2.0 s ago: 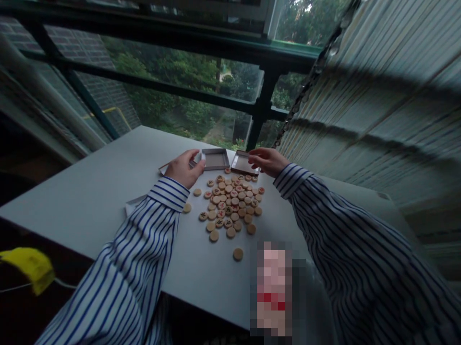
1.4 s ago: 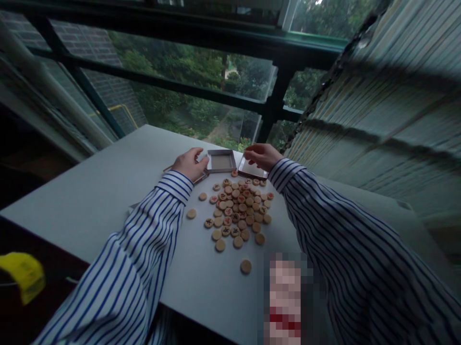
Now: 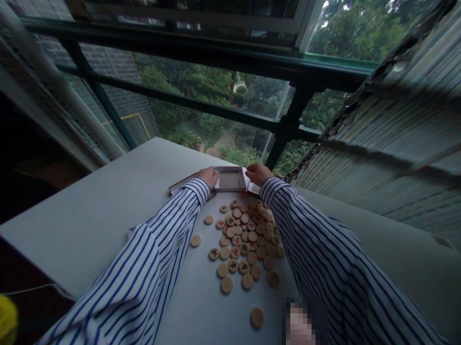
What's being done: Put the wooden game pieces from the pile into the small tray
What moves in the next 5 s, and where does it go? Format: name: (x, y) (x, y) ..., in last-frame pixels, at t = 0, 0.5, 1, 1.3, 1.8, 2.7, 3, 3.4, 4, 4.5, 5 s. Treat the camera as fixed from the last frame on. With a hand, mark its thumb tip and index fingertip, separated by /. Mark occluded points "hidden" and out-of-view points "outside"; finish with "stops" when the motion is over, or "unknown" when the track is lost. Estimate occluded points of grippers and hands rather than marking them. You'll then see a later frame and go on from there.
small square cardboard tray: (230, 179) (229, 179) (230, 177) (230, 172) (232, 165) (241, 169) (244, 170) (250, 177) (258, 187) (266, 194) (273, 205)
left hand: (218, 173)/(217, 170) (219, 175)/(218, 173) (219, 173)/(220, 169) (218, 170)/(219, 164) (215, 167)/(217, 156) (223, 171)/(220, 159) (225, 172)/(222, 159) (228, 177)/(225, 165) (233, 184)/(231, 171) (240, 192)/(237, 178) (250, 202)/(245, 187)
right hand: (247, 173)/(246, 173) (244, 179)/(242, 177) (246, 177)/(243, 173) (247, 173)/(243, 169) (250, 166)/(248, 161) (260, 169)/(258, 164) (265, 171)/(262, 165) (275, 181)/(271, 172) (285, 193)/(282, 182) (294, 203)/(290, 192) (305, 217)/(299, 201)

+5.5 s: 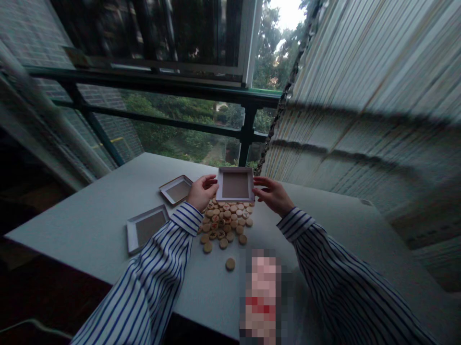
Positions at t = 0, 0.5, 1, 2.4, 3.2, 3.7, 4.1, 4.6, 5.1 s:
small square cardboard tray: (236, 184) (244, 188) (253, 192) (270, 205) (278, 212) (281, 217) (281, 219) (280, 223) (280, 224)
left hand: (221, 185)/(217, 177) (230, 188)/(226, 180) (238, 192)/(234, 185) (255, 207)/(254, 196) (262, 214)/(263, 204) (264, 220)/(266, 209) (265, 224)/(266, 211) (263, 227)/(264, 216) (263, 234)/(266, 219)
right hand: (253, 189)/(252, 181) (264, 194)/(262, 185) (273, 201)/(272, 190) (292, 217)/(289, 204) (300, 226)/(297, 212) (303, 232)/(300, 217) (303, 235)/(301, 219) (301, 238)/(298, 223) (299, 239)/(297, 225)

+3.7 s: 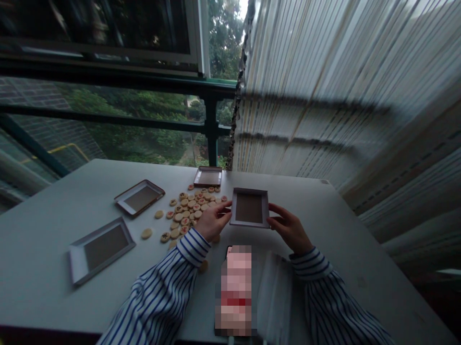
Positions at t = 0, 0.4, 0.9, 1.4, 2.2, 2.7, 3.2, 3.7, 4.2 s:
small square cardboard tray: (249, 208) (251, 210) (251, 213) (251, 215) (251, 218) stops
left hand: (233, 214)/(235, 203) (235, 218)/(235, 205) (234, 221)/(235, 210) (235, 228)/(237, 212) (235, 231)/(239, 215) stops
right hand: (269, 219)/(267, 205) (270, 222)/(268, 207) (269, 224)/(267, 210) (268, 226)/(266, 212) (269, 230)/(266, 215) (270, 229)/(265, 215) (270, 229)/(267, 216) (268, 238)/(264, 220) (270, 235)/(265, 219)

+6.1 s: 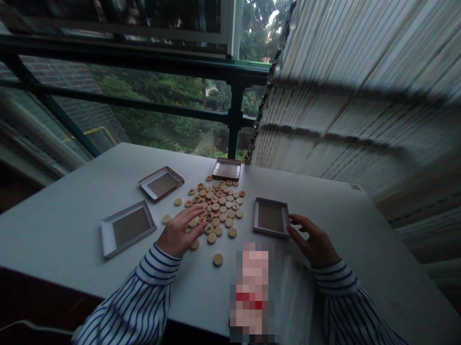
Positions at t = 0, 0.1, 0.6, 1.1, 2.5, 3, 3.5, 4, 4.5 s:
left hand: (205, 224)/(207, 212) (203, 227)/(204, 214) (211, 253)/(211, 229) (217, 261)/(218, 236) (197, 215)/(198, 207) (198, 219)/(200, 211) stops
right hand: (291, 228)/(288, 216) (289, 228)/(287, 216) (272, 232)/(266, 219) (245, 234)/(239, 222) (220, 222)/(216, 215) (215, 219)/(212, 214) (209, 219)/(211, 216) stops

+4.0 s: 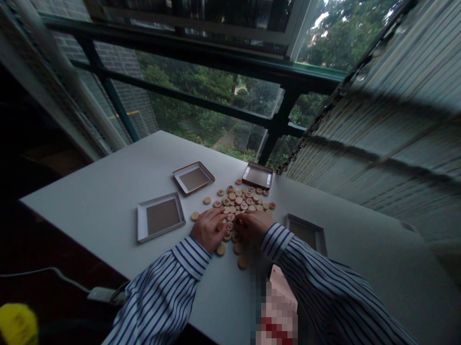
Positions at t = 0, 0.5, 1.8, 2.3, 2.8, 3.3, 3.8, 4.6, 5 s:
round wooden game piece: (237, 221) (239, 220) (259, 225) (268, 228) (277, 234) (287, 240) (298, 241) (304, 239) (302, 238)
left hand: (227, 224)/(230, 216) (226, 223)/(229, 216) (251, 227)/(252, 220) (266, 232)/(265, 225) (275, 236)/(273, 229) (289, 242)/(286, 235) (301, 242)/(297, 237) (307, 243)/(303, 237) (303, 241)/(302, 237)
right hand: (238, 226)/(238, 223) (240, 226)/(239, 222) (261, 233)/(259, 228) (269, 237)/(267, 232) (279, 243)/(277, 235) (291, 247)/(290, 241) (302, 246)/(300, 241) (309, 240)/(305, 238) (308, 240)/(303, 238)

